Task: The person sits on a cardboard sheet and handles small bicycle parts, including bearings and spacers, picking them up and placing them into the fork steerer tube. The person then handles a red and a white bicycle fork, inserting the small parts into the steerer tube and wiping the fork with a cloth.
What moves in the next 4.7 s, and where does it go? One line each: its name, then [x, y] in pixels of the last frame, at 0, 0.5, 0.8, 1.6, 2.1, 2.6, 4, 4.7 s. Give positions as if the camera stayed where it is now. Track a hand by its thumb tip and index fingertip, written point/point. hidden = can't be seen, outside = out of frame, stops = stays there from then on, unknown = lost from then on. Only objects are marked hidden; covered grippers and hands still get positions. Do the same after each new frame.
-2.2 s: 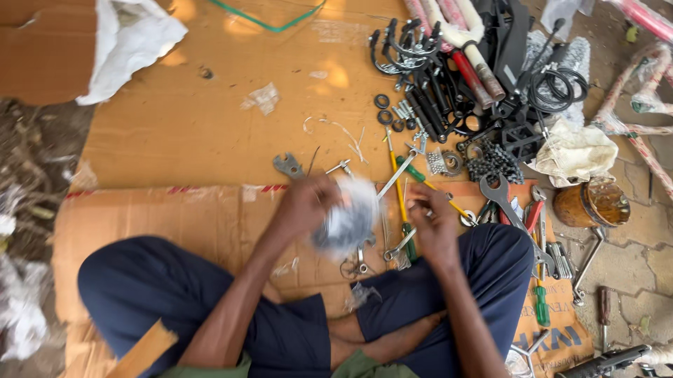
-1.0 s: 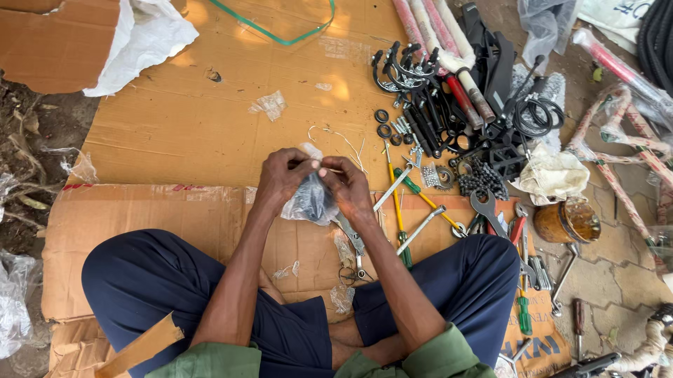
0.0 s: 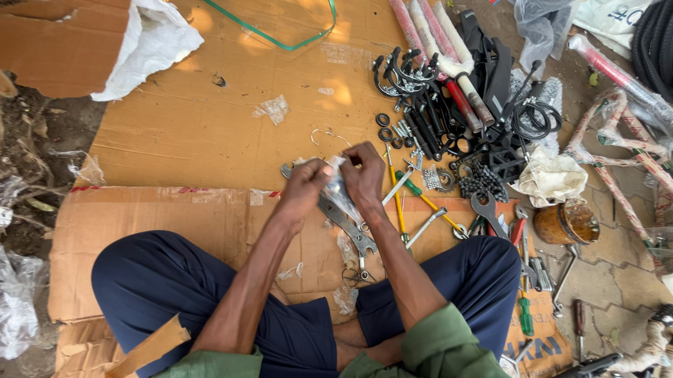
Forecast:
clear plastic bag: [334, 184] [313, 177] [309, 180] [320, 181] [327, 175] [318, 190] [326, 204] [329, 191]
black bicycle pedals with orange reflector: [335, 189] [314, 186] [312, 189] [315, 185] [322, 175] [303, 193] [323, 211] [354, 191]
left hand: [335, 172]/[332, 179] [307, 156]/[310, 167] [315, 169]/[289, 154] [294, 190]/[305, 183] [293, 173]/[289, 162] [267, 167]/[267, 162] [313, 191]/[307, 193] [317, 175]/[317, 185]
right hand: [343, 157]/[346, 156] [314, 181]/[315, 168] [315, 183]/[318, 175] [315, 223]/[304, 207] [305, 200]/[310, 194] [300, 229]/[316, 233] [319, 235]/[322, 219] [348, 212]/[362, 198]

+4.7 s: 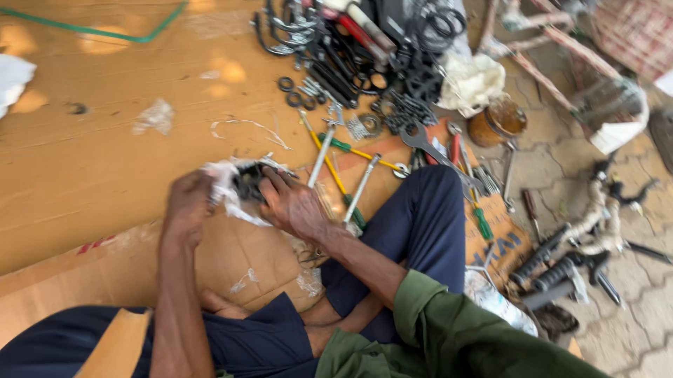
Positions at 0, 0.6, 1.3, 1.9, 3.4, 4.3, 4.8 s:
clear plastic bag: [231, 189] [274, 187] [233, 157] [262, 219] outside hidden hidden
black bicycle pedals with orange reflector: [250, 183] [294, 184] [436, 80] [419, 91] stops
white woven sack: [13, 80] [13, 80] [13, 80] [13, 80] [67, 29] [194, 173] [177, 196]
left hand: [214, 175]/[221, 186] [253, 178]/[258, 184] [185, 161]/[189, 173] [262, 197]/[259, 187] outside [114, 176]/[103, 132] [165, 148]/[153, 138]
right hand: [257, 206]/[266, 185] [287, 199]/[298, 174] [444, 87]/[435, 96] [266, 216]/[267, 210] [229, 219]/[228, 206] [259, 190]/[261, 173] [233, 181]/[222, 172]

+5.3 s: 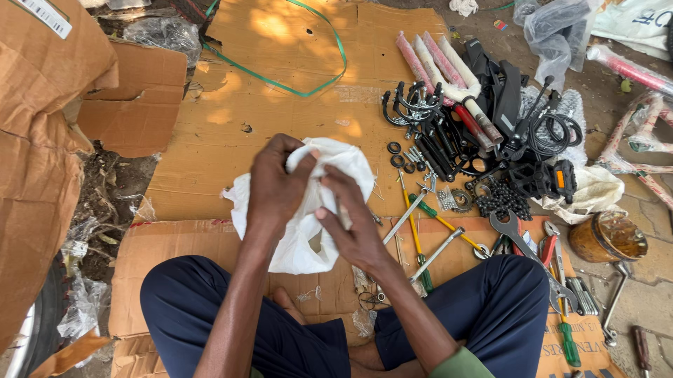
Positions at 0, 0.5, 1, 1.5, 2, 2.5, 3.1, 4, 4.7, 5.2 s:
white woven sack: [305, 205] [275, 188] [282, 181] [273, 175] [252, 166] [116, 149] [160, 178] stops
long flat steel pedal wrench: [323, 197] [323, 197] [323, 197] [323, 197] [323, 197] [323, 197] [384, 224] [407, 229] stops
left hand: [317, 150]/[311, 152] [343, 186]/[339, 179] [290, 199]/[283, 182] [303, 210]/[278, 159] [233, 180]/[250, 164] [136, 184]/[82, 167] [266, 199]/[256, 190] [267, 202]/[259, 197] [272, 201]/[265, 199] [271, 202]/[265, 201]
right hand: [320, 211]/[322, 184] [277, 220]/[275, 205] [306, 216]/[306, 189] [292, 208]/[299, 198] [308, 220]/[314, 189] [373, 246]/[378, 233] [382, 251]/[389, 239] [384, 219]/[381, 212] [434, 212]/[432, 197] [382, 245]/[381, 222]

